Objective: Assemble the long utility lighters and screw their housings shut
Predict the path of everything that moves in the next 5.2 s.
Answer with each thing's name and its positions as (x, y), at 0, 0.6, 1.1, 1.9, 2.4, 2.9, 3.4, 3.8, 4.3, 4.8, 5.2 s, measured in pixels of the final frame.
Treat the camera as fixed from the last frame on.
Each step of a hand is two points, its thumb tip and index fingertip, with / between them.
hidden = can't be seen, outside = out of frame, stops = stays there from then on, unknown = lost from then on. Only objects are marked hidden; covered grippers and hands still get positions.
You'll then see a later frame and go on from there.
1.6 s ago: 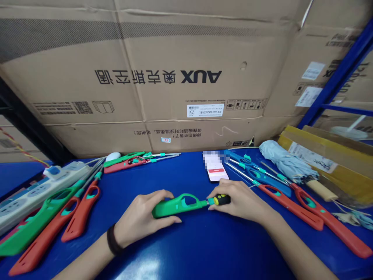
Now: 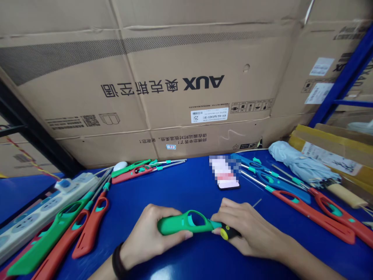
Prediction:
green utility lighter: (192, 223) (188, 219) (191, 223) (201, 228) (201, 228) (208, 220) (207, 221) (208, 216) (211, 213) (213, 214) (213, 215)
black and yellow screwdriver: (230, 232) (230, 223) (246, 198) (220, 194) stops
tiny metal screw: hidden hidden hidden hidden hidden (153, 218) (158, 217) (184, 231) (182, 205) (184, 219) (183, 221)
left hand: (191, 232)/(185, 228) (181, 231)/(179, 215) (183, 235)/(178, 222) (201, 240)/(188, 246) (197, 242)/(188, 234) (151, 220)/(155, 212) (159, 215)/(156, 217) (183, 227)/(182, 230) (178, 204)/(177, 206) (181, 217)/(183, 221) (180, 218)/(182, 223)
right hand: (222, 231)/(212, 229) (217, 226)/(216, 225) (219, 204)/(215, 197) (223, 223)/(215, 222) (214, 234)/(217, 228) (217, 230)/(218, 216) (217, 228)/(219, 215) (216, 228)/(213, 209) (218, 205)/(220, 208) (219, 200)/(221, 205) (219, 200)/(222, 206)

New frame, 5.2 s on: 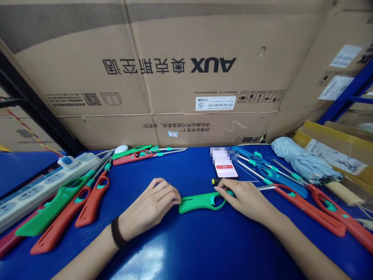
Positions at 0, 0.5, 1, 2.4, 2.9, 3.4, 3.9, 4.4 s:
green utility lighter: (210, 201) (209, 202) (209, 203) (215, 216) (205, 214) (204, 216) (204, 215) (201, 215)
black and yellow screwdriver: (218, 182) (218, 182) (218, 182) (203, 166) (194, 177) (193, 178) (194, 178) (202, 185)
left hand: (178, 201)/(179, 206) (177, 202)/(182, 208) (179, 206)/(181, 210) (188, 224)/(190, 209) stops
right hand: (217, 188)/(219, 194) (217, 189)/(218, 194) (217, 190)/(220, 197) (200, 163)/(201, 154) (190, 179)/(192, 165) (190, 180)/(191, 165) (191, 179)/(193, 165) (189, 187)/(198, 177)

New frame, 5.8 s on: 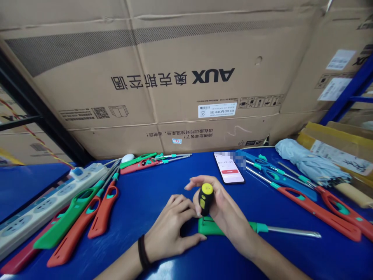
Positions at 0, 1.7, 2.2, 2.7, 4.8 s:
green utility lighter: (217, 228) (223, 211) (223, 211) (223, 211) (241, 223)
black and yellow screwdriver: (206, 200) hidden hidden (177, 250) (213, 193)
left hand: (206, 237)/(203, 219) (185, 212)/(195, 199) unknown
right hand: (210, 191)/(196, 186) (167, 257)/(163, 251) (171, 246)/(166, 247) (207, 261)/(182, 221) (216, 188)/(196, 194)

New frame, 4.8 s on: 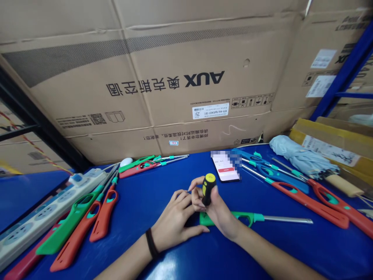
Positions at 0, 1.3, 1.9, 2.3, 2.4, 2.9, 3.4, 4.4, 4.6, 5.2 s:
green utility lighter: (238, 219) (213, 216) (212, 216) (211, 216) (212, 215) (241, 212) (210, 216) (241, 212) (213, 216) (225, 222)
black and yellow screwdriver: (208, 191) (202, 190) (208, 190) (209, 191) (204, 190) (201, 196) (206, 190) (209, 196) (205, 192) (227, 174)
left hand: (209, 231)/(205, 211) (205, 226)/(203, 205) (206, 226)/(202, 208) (206, 226)/(202, 208) (206, 226)/(203, 206) (204, 222)/(201, 209) (205, 226)/(201, 208) (205, 224)/(203, 205) (207, 226)/(201, 209) (206, 229)/(206, 210)
right hand: (210, 186)/(192, 193) (207, 182)/(195, 181) (211, 182)/(197, 182) (216, 180)/(196, 186) (211, 182)/(196, 186) (200, 200)/(197, 193) (202, 194)/(203, 186) (197, 199)/(201, 191) (209, 186)/(192, 190) (229, 160)/(233, 165)

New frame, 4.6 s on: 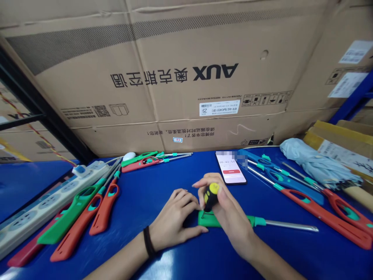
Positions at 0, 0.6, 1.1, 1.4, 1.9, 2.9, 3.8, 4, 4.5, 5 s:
green utility lighter: (216, 221) (229, 230) (192, 244) (158, 278) (152, 267) (91, 209) (101, 194) stops
black and yellow screwdriver: (210, 198) (239, 182) (254, 226) (253, 197) (227, 209) (227, 211) (230, 208) (235, 203) (231, 207) (244, 198)
red utility lighter body: (145, 163) (145, 163) (145, 163) (145, 163) (145, 163) (145, 163) (152, 170) (162, 181) (183, 218) (222, 204)
red lighter housing cover: (140, 163) (140, 163) (140, 163) (140, 163) (140, 163) (140, 163) (147, 169) (157, 180) (175, 214) (216, 201)
left hand: (208, 230)/(203, 211) (207, 233)/(208, 212) (163, 249)/(165, 232) (128, 270)/(132, 267) (162, 261)/(176, 240) (122, 181)/(124, 177) (162, 168)/(160, 168) (171, 181)/(171, 180) (193, 226)/(195, 220) (231, 214)/(230, 204)
right hand: (215, 192)/(196, 194) (244, 166)/(247, 172) (234, 231)/(231, 216) (229, 192)/(227, 193) (211, 206)/(210, 210) (211, 207)/(210, 211) (215, 202)/(214, 207) (219, 198)/(218, 203) (218, 224)/(211, 205) (237, 216)/(234, 200)

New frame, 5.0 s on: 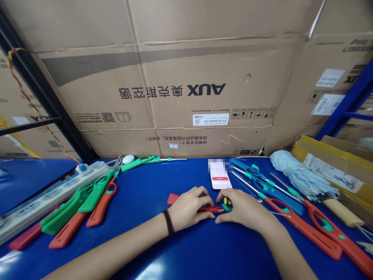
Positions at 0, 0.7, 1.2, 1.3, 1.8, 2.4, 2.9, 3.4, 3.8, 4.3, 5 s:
black and yellow screwdriver: (227, 204) (225, 206) (224, 200) (227, 199) (246, 204) (226, 204) (226, 201) (224, 199) (225, 202) (225, 196) (216, 211)
red utility lighter body: (206, 208) (198, 215) (199, 216) (199, 216) (198, 216) (194, 215) (195, 215) (194, 219) (197, 218) (204, 207) (191, 218)
red lighter housing cover: (201, 205) (194, 209) (193, 199) (189, 200) (181, 191) stops
teal lighter trigger: hidden (207, 209) (208, 213) (208, 213) (208, 213) (204, 210) (208, 201) (208, 195) (204, 206) (209, 198) (208, 194)
left hand: (214, 219)/(214, 209) (187, 222)/(186, 206) (179, 196)/(180, 202) (177, 193)/(177, 199) (183, 208)/(183, 199) (185, 222)/(183, 211) (185, 224)/(183, 212) (185, 228)/(183, 215) (191, 211)/(197, 194) (200, 208)/(200, 203) (188, 226)/(184, 216)
right hand: (219, 221)/(218, 205) (214, 224)/(215, 208) (208, 204)/(211, 198) (211, 198)/(213, 195) (237, 211)/(230, 205) (212, 210)/(214, 207) (210, 204)/(214, 207) (211, 197)/(212, 201) (211, 202)/(209, 206) (216, 195)/(213, 198) (203, 218)/(206, 214)

